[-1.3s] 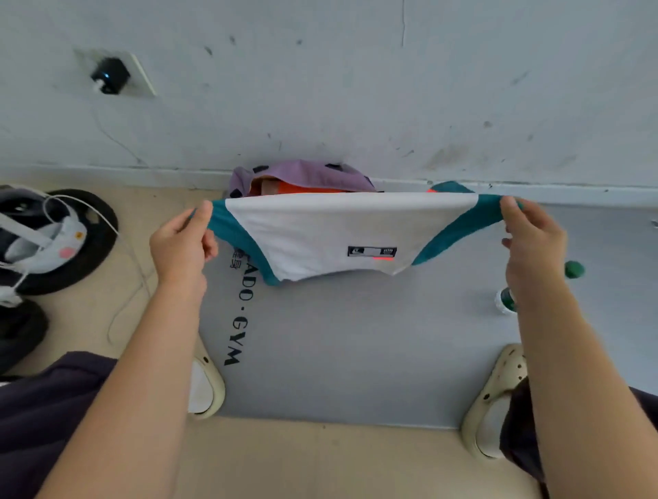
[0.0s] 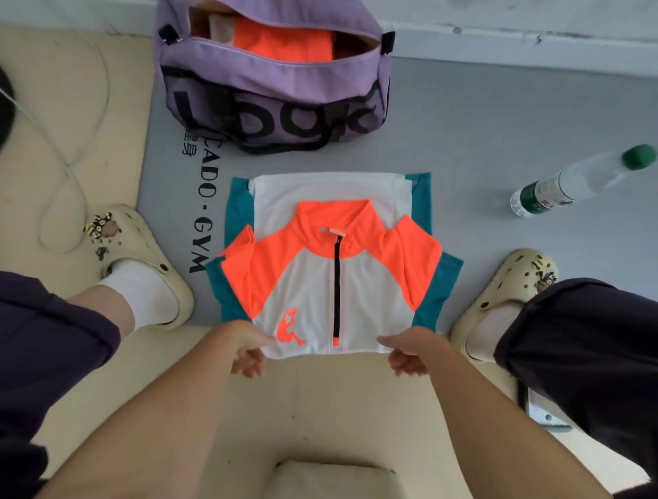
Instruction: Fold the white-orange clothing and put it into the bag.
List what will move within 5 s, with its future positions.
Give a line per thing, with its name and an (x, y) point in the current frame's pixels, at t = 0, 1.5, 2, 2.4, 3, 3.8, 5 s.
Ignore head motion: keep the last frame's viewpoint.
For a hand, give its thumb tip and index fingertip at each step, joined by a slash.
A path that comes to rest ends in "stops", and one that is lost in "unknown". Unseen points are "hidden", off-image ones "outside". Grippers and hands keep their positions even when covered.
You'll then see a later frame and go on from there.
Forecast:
white, orange and teal shirt: (335, 273) (334, 267) (334, 261) (334, 254) (332, 251) (328, 253) (336, 253)
left hand: (276, 342)/(261, 362) (259, 184)/(244, 186) (296, 225)/(282, 226) (286, 211)/(277, 214) (278, 202)/(269, 195) (360, 290)/(345, 260) (233, 320)/(225, 332)
right hand: (380, 339)/(395, 361) (399, 186)/(409, 181) (373, 226)/(384, 221) (378, 213)/(386, 214) (370, 200)/(376, 196) (418, 292)/(444, 312) (297, 302)/(297, 259)

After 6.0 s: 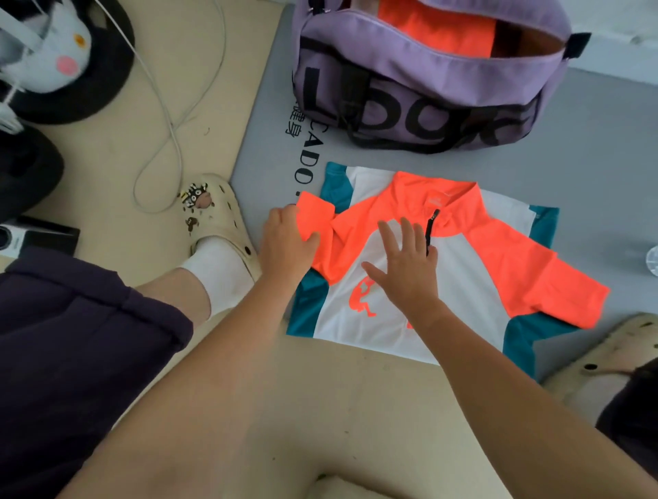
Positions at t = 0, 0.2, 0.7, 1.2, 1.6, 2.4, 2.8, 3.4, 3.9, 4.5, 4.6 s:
left hand: (315, 233)/(297, 214) (322, 221)/(299, 206) (292, 207)/(280, 198) (343, 253)/(335, 251) (340, 253)/(330, 254) (387, 245)/(387, 212) (445, 267)/(438, 254) (504, 300)/(498, 298) (463, 285)/(453, 287) (438, 291)/(439, 268) (436, 291)/(439, 259)
right hand: (366, 262)/(384, 223) (364, 256)/(389, 209) (381, 234)/(390, 222) (399, 259)/(396, 266) (413, 243)/(416, 239) (532, 265)/(556, 252) (583, 298)/(584, 298) (518, 256)/(513, 266) (527, 249)/(507, 236) (492, 317)/(520, 327) (483, 347)/(513, 354)

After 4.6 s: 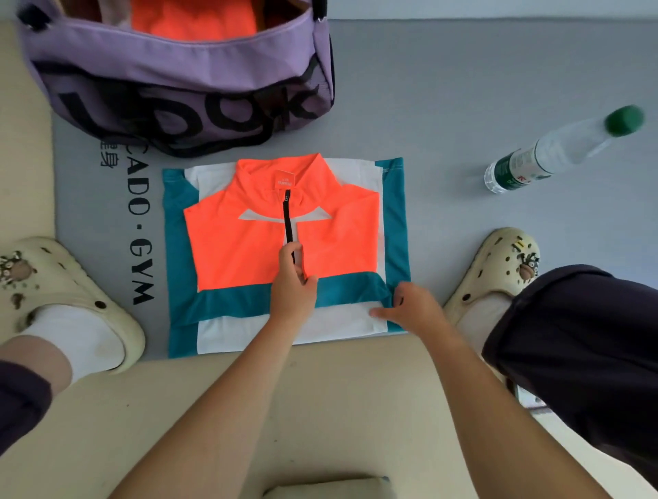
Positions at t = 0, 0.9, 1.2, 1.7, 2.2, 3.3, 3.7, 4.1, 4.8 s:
white, orange and teal shirt: (288, 253) (287, 254) (289, 255) (288, 252) (284, 256) (273, 253) (232, 258) (214, 261) (248, 268)
left hand: (310, 277)/(302, 245) (299, 269)/(289, 222) (303, 276)/(294, 227) (304, 273)/(301, 222) (343, 294)/(340, 265) (343, 273)/(333, 270) (275, 258)/(264, 275) (183, 281)/(170, 303) (230, 237)/(230, 213)
right hand: (372, 311)/(398, 308) (379, 297)/(394, 305) (385, 260)/(396, 260) (383, 201)/(385, 196) (396, 311)/(411, 323) (349, 204)/(357, 203) (267, 194)/(275, 191) (231, 217)/(244, 213) (292, 253)/(299, 251)

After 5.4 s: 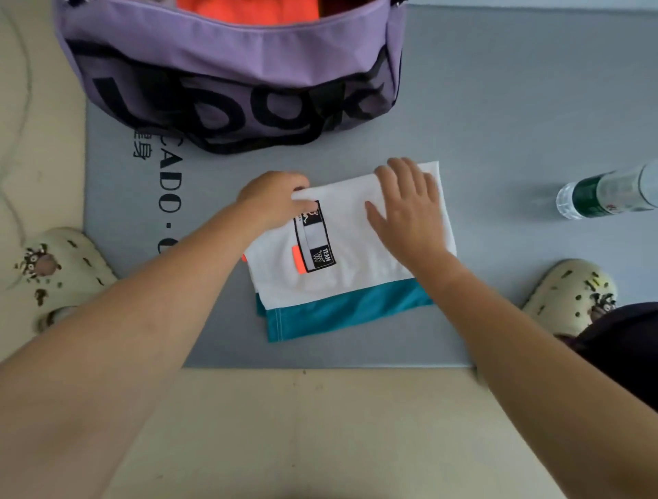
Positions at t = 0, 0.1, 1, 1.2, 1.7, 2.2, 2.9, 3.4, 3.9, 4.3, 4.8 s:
white, orange and teal shirt: (350, 249) (348, 249) (349, 248) (343, 249) (341, 249) (329, 254) (372, 279) (377, 283) (373, 283) (372, 277) (366, 263)
left hand: (312, 204)/(299, 200) (296, 191)/(298, 173) (252, 249)/(249, 257) (235, 236)/(233, 239) (317, 236)/(281, 206) (356, 210)/(342, 175) (328, 271)/(313, 288) (349, 283)/(316, 282) (349, 284)/(330, 272) (330, 275)/(303, 242) (322, 271)/(324, 234)
right hand: (374, 202)/(384, 175) (349, 228)/(355, 197) (443, 235)/(450, 250) (436, 249)/(449, 267) (356, 191)/(356, 162) (402, 288)/(424, 286) (418, 255)/(434, 276) (418, 292)/(440, 301) (420, 287)/(431, 298) (433, 288)/(454, 284) (428, 281)/(424, 250)

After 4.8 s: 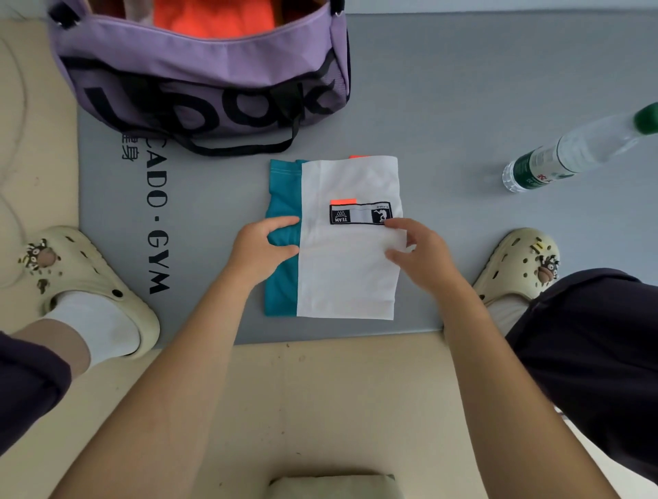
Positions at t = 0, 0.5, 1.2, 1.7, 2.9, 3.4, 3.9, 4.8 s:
white, orange and teal shirt: (334, 239) (335, 237) (318, 241) (317, 250) (304, 234) (309, 240) (308, 238) (301, 233)
left hand: (296, 248)/(295, 216) (292, 239)/(286, 231) (273, 224)/(260, 218) (290, 245)/(282, 249) (281, 273)/(277, 271) (287, 281)/(277, 278) (286, 255)/(269, 272) (270, 257)/(256, 269)
right hand: (389, 251)/(383, 224) (392, 237)/(393, 221) (366, 210)/(382, 203) (351, 245)/(363, 254) (345, 277)/(352, 280) (367, 269)/(374, 275) (351, 249)/(363, 260) (348, 245)/(369, 247)

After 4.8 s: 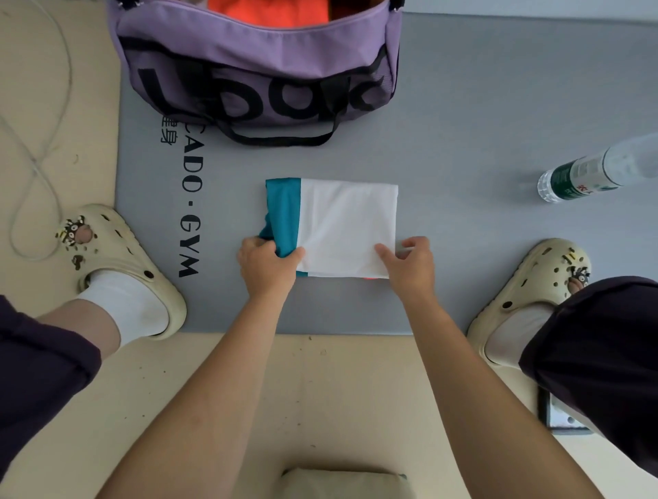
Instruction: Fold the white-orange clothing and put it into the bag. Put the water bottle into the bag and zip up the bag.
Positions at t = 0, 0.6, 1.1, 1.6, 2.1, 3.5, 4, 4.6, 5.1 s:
white, orange and teal shirt: (332, 228) (331, 227) (335, 229) (256, 19) (265, 13) (339, 103) (339, 103) hidden hidden
purple duffel bag: (257, 60) (257, 60) (257, 60) (257, 60) (257, 60) (336, 177) (334, 231) stops
green-capped water bottle: (602, 171) (602, 171) (602, 171) (602, 171) (602, 171) (602, 171) (602, 171) (599, 152) (618, 138)
left hand: (300, 249)/(285, 261) (286, 231)/(278, 245) (318, 225)/(305, 226) (189, 18)/(197, 20) outside (214, 102)/(169, 102) (586, 148)/(586, 168) (609, 146)/(596, 144) unknown
right hand: (379, 243)/(399, 247) (377, 235)/(393, 242) (367, 226)/(373, 233) (325, 7)/(318, 9) outside (451, 92)/(493, 67) outside outside unknown

